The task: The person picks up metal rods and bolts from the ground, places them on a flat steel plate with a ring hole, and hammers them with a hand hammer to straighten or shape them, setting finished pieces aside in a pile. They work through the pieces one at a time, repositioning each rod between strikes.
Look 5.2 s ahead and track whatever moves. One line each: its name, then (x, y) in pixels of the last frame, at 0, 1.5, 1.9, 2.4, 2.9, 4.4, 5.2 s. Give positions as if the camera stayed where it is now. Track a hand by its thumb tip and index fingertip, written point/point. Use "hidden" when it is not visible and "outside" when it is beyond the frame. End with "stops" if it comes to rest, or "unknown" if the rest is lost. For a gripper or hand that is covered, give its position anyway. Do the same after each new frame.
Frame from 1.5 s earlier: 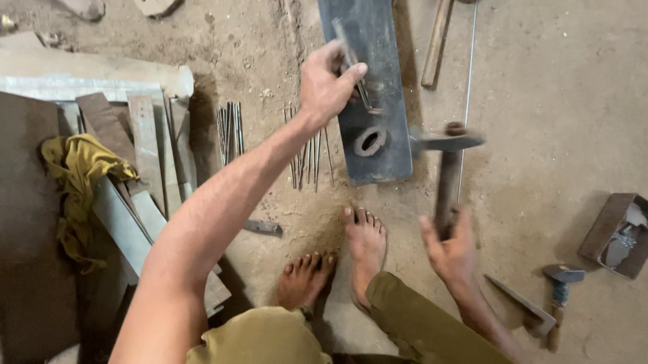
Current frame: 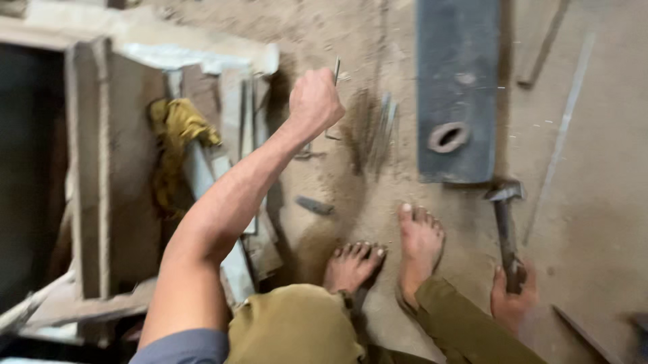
steel hammer with dark wooden handle: (505, 224) (493, 225) (494, 227) (494, 227) (494, 227) (479, 180) (544, 223)
single thin metal rod: hidden hidden (356, 116) (351, 130) (427, 75) (432, 112) (439, 113)
left hand: (330, 94)/(331, 85) (361, 121)/(352, 123) (367, 117)/(360, 121) (374, 131)/(359, 122) (423, 76)/(432, 66) (428, 96)/(425, 88) (438, 101)/(436, 99)
right hand: (496, 262)/(519, 254) (483, 259)/(505, 246) (374, 201)/(383, 168) (364, 197)/(370, 169) (480, 247)/(511, 236) (500, 235)/(509, 229) (512, 229)/(525, 231)

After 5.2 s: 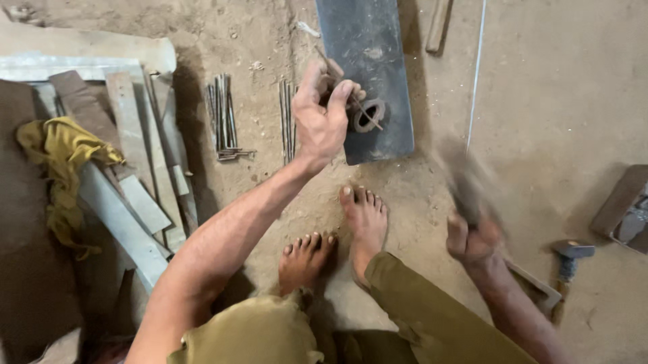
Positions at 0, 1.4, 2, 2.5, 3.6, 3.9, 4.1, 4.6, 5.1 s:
steel hammer with dark wooden handle: (464, 182) (422, 107) (432, 123) (426, 196) (427, 205) stops
single thin metal rod: (350, 92) (360, 31) (319, 40) (161, 90) hidden hidden hidden hidden hidden
bunch of thin steel rods: hidden hidden hidden hidden hidden hidden (284, 137) (293, 83) (355, 104)
left hand: (347, 80)/(344, 78) (362, 19)/(357, 28) (307, 16)/(302, 14) (221, 88)/(209, 89) (302, 115)/(289, 103) (317, 119)/(299, 114) (304, 114)/(295, 112) (308, 95)/(313, 87) (361, 107)/(362, 88)
right hand: (438, 193)/(450, 193) (425, 176)/(449, 147) (428, 189)/(450, 171) (432, 227)/(449, 219) (345, 196)/(354, 196) (344, 195)/(355, 194) (347, 197)/(356, 193) (445, 184)/(451, 181) (390, 182)/(388, 167)

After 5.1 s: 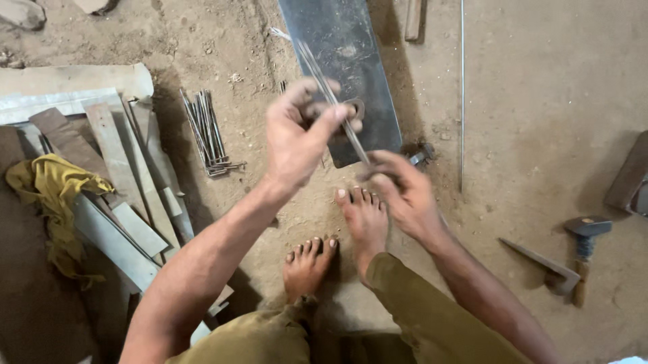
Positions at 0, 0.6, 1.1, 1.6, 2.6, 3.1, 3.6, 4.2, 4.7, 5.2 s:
steel hammer with dark wooden handle: (422, 162) (423, 184) (442, 187) (433, 178) (491, 162) (448, 181) (491, 154) (421, 125) (553, 271) (415, 125)
bunch of thin steel rods: (333, 103) (325, 84) (337, 82) stops
left hand: (338, 107)/(336, 87) (325, 76)/(323, 68) (340, 77)/(336, 72) (339, 81)/(336, 76) (340, 78)/(335, 77) (342, 76)/(333, 79) (341, 79)/(334, 84) (343, 78)/(328, 88) (342, 82)/(330, 90) (344, 83)/(327, 93)
right hand: (380, 177)/(376, 162) (420, 203)/(443, 186) (430, 232)/(435, 228) (426, 225)/(426, 224) (373, 194)/(381, 186) (374, 197)/(382, 188) (387, 198)/(391, 186) (410, 203)/(411, 186) (371, 203)/(386, 195) (420, 195)/(430, 191)

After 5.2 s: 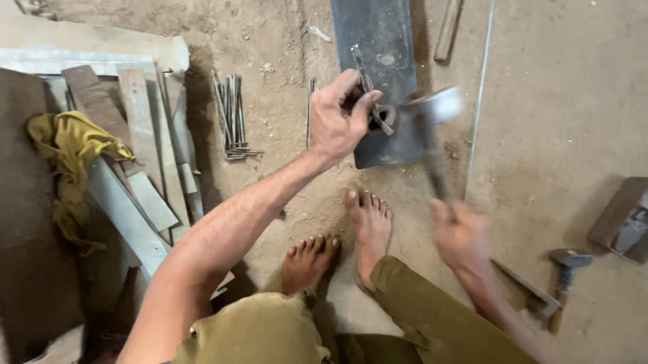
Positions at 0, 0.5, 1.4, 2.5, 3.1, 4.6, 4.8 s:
steel hammer with dark wooden handle: (427, 142) (535, 251) (430, 144) (456, 146) (409, 111) (458, 200) (458, 200)
bunch of thin steel rods: (369, 91) (371, 93) (372, 93) (361, 50) (368, 41) (363, 205) (356, 197)
left hand: (377, 91)/(359, 97) (377, 93)/(359, 101) (381, 93)/(363, 102) (370, 51)/(361, 56) (381, 32)/(360, 34) (366, 211)/(368, 200) (353, 186)/(357, 171)
right hand: (424, 209)/(433, 206) (379, 211)/(388, 202) (432, 213)/(437, 219) (449, 203)/(453, 215) (415, 189)/(433, 163) (357, 243)/(344, 252) (355, 238)/(356, 234)

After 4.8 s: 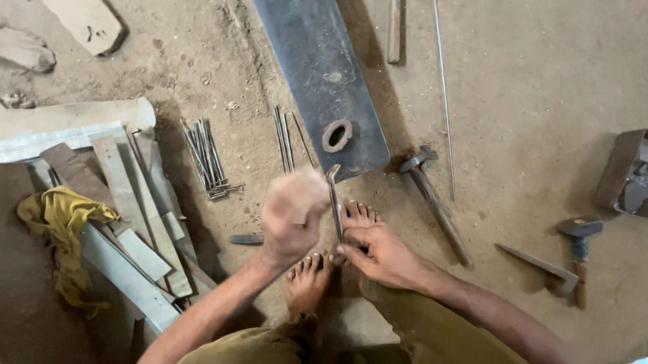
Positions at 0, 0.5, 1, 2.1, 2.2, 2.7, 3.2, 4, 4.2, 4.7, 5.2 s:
steel hammer with dark wooden handle: (430, 197) (430, 197) (422, 186) (377, 165) (387, 160) (498, 245) (402, 156) (534, 267) (427, 147) (481, 246) (432, 160)
bunch of thin steel rods: (336, 210) (341, 208) (302, 87) (320, 114) (325, 117) stops
left hand: (327, 202)/(326, 187) (341, 200)/(350, 188) (307, 91)/(308, 76) (313, 95)/(314, 95) (314, 95)/(315, 96) (314, 94)/(315, 95) (314, 94)/(316, 97) (313, 95)/(316, 102) (314, 95)/(317, 104) (313, 99)/(317, 106) (316, 101)/(319, 108)
right hand: (342, 251)/(343, 247) (350, 243)/(352, 239) (420, 201)/(428, 186) (410, 207)/(417, 205) (413, 207)/(423, 201) (421, 208)/(429, 202) (431, 210)/(436, 213) (458, 231)/(449, 219) (442, 215)/(448, 210) (427, 208)/(438, 206) (431, 208)/(443, 206)

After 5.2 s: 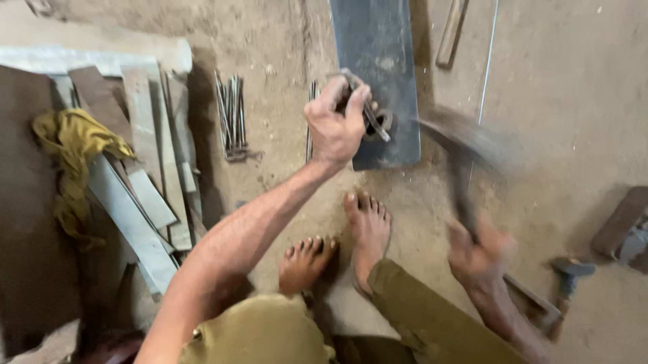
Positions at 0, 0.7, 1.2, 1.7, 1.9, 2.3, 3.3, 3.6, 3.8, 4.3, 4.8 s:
steel hammer with dark wooden handle: (461, 172) (504, 210) (419, 172) (430, 155) (468, 168) (418, 127) (410, 124) (410, 129) (463, 193) (440, 206) (441, 206)
bunch of thin steel rods: (366, 106) (367, 105) (368, 106) (369, 105) (366, 94) (372, 45) (373, 55) (373, 56) (346, 86) (355, 3) outside
left hand: (364, 86)/(364, 94) (367, 91)/(362, 100) (371, 94)/(365, 101) (374, 96)/(367, 104) (363, 74)/(366, 84) (381, 33)/(359, 47) (382, 38)/(367, 51) (382, 42)/(368, 53) (349, 59)/(347, 62) outside (323, 88)/(304, 99)
right hand: (442, 219)/(453, 219) (447, 214)/(455, 220) (441, 215)/(452, 220) (438, 207)/(450, 210) (455, 214)/(455, 215) (426, 206)/(448, 179) (417, 203)/(433, 182) (416, 206)/(434, 184) (446, 230)/(473, 221) (440, 232)/(458, 225) (440, 232)/(458, 226)

